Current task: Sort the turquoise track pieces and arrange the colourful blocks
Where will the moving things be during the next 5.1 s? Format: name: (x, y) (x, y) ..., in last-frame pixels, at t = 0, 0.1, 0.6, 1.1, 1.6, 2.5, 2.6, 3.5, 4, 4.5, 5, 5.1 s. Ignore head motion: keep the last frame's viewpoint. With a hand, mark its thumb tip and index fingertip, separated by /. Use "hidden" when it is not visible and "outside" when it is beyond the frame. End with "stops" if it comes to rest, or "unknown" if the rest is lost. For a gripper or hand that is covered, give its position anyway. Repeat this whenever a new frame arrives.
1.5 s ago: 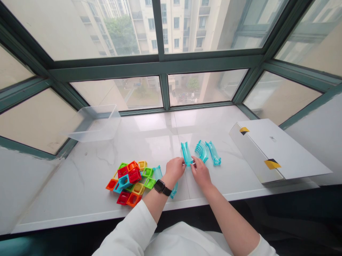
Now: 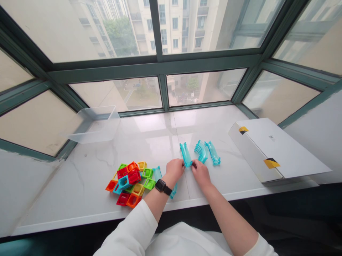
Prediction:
curved turquoise track piece: (174, 192) (174, 192) (174, 192) (174, 192) (174, 192) (174, 192) (174, 192) (168, 194) (163, 190) (170, 197) (181, 189) (186, 188)
left hand: (184, 166)/(184, 167) (183, 166)/(184, 167) (183, 166)/(183, 166) (185, 166)/(183, 165) (185, 166)/(183, 166) (168, 170)/(170, 169) (159, 180)/(161, 176) (170, 199)/(173, 193) (166, 191)/(172, 186) (171, 202)/(173, 191) (179, 193)/(186, 193) (184, 189)/(189, 189)
right hand: (193, 166)/(190, 164) (193, 166)/(190, 164) (192, 166)/(191, 162) (192, 164)/(191, 163) (192, 164)/(191, 163) (192, 179)/(190, 176) (186, 186)/(183, 180) (179, 188)/(176, 187) (176, 201)/(169, 197) (180, 199)/(175, 190) (187, 204)/(184, 197) (191, 201)/(188, 194)

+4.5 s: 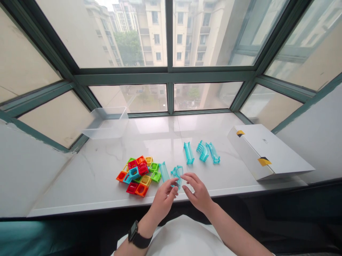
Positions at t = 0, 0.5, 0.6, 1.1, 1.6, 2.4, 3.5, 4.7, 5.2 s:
curved turquoise track piece: (179, 177) (187, 174) (191, 174) (210, 156) (206, 147) (204, 148) stops
left hand: (177, 186)/(179, 180) (184, 180)/(189, 183) (188, 177)/(192, 180) (205, 164)/(206, 164) (204, 153)/(204, 151) (202, 153)/(202, 152) (186, 151)/(187, 151) (166, 187)/(168, 184) (169, 189)/(171, 183)
right hand: (185, 186)/(181, 178) (191, 191)/(188, 185) (194, 189)/(192, 183) (211, 170)/(209, 163) (210, 154)/(208, 154) (208, 154)/(206, 153) (213, 165)/(211, 164) (181, 191)/(176, 186) (182, 188)/(180, 185)

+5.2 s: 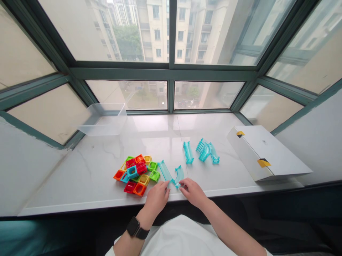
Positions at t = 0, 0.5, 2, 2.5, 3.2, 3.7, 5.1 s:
curved turquoise track piece: (179, 176) (185, 177) (187, 178) (189, 181) (190, 181) (186, 175) (210, 144)
left hand: (168, 189)/(170, 182) (166, 189)/(168, 189) (184, 185)/(182, 190) (184, 188)/(184, 193) (184, 189)/(184, 193) (184, 183)/(182, 187) (207, 152)/(210, 149)
right hand: (181, 188)/(179, 185) (189, 184)/(188, 185) (187, 178)/(188, 182) (191, 173)/(191, 183) (194, 171)/(193, 180) (188, 182)/(186, 183) (216, 156)/(212, 151)

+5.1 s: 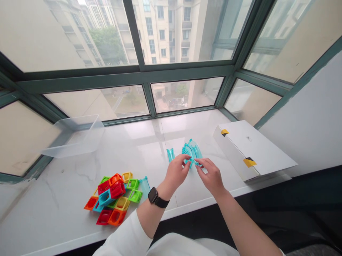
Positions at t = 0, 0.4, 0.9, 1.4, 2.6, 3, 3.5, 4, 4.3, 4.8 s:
straight turquoise track piece: (145, 188) (145, 188) (145, 188) (145, 188) (145, 188) (145, 188) (152, 193) (160, 186) (157, 184) (154, 193)
left hand: (189, 162)/(192, 158) (188, 157)/(190, 155) (187, 157)/(188, 155) (187, 159)/(188, 157) (160, 189)/(156, 195) (137, 200)/(140, 192) (137, 197)/(141, 187) (155, 202)/(159, 194) (160, 200)/(161, 192) (149, 186)/(152, 191)
right hand: (198, 165)/(194, 160) (196, 159)/(191, 154) (195, 159)/(189, 155) (195, 160)/(190, 157) (198, 181)/(193, 174) (163, 207)/(155, 194) (163, 203)/(157, 205) (170, 201)/(164, 203) (168, 201)/(163, 204) (169, 204)/(163, 203)

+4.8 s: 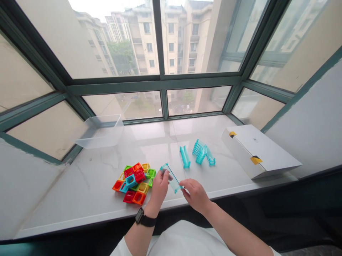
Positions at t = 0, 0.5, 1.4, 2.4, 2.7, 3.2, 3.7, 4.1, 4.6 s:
straight turquoise track piece: (172, 178) (170, 178) (176, 170) (185, 152) stops
left hand: (168, 171)/(170, 177) (167, 168)/(169, 175) (179, 179)/(180, 181) (184, 163)/(185, 163) stops
right hand: (184, 188)/(179, 187) (183, 189)/(175, 185) (189, 181)/(183, 183) (193, 162)/(188, 160) stops

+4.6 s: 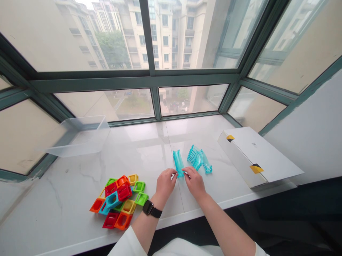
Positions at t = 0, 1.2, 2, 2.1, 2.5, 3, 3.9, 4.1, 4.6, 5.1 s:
cluster of colourful blocks: (118, 201) (121, 201) (142, 197) (141, 198) (142, 199) (140, 199) (135, 198) (133, 201) stops
green cube block: (142, 199) (142, 199) (164, 195) (164, 194) (164, 193) (164, 193) (176, 196) (175, 197) (174, 200) (174, 202)
left hand: (176, 174)/(178, 175) (113, 196)/(106, 187) (137, 194)/(131, 183) (136, 196)/(132, 183) (135, 199)/(135, 189) (155, 206)/(154, 186) (151, 202)/(149, 185) (161, 208)/(159, 195) (169, 211)/(174, 205) (169, 197)/(174, 195)
right hand: (186, 173)/(181, 170) (188, 198)/(182, 194) (172, 202)/(168, 193) (172, 202)/(168, 193) (173, 202)/(168, 192) (169, 199)/(163, 192) (178, 202)/(179, 194) (177, 205)/(179, 188) (176, 208)/(173, 192) (178, 211)/(178, 194)

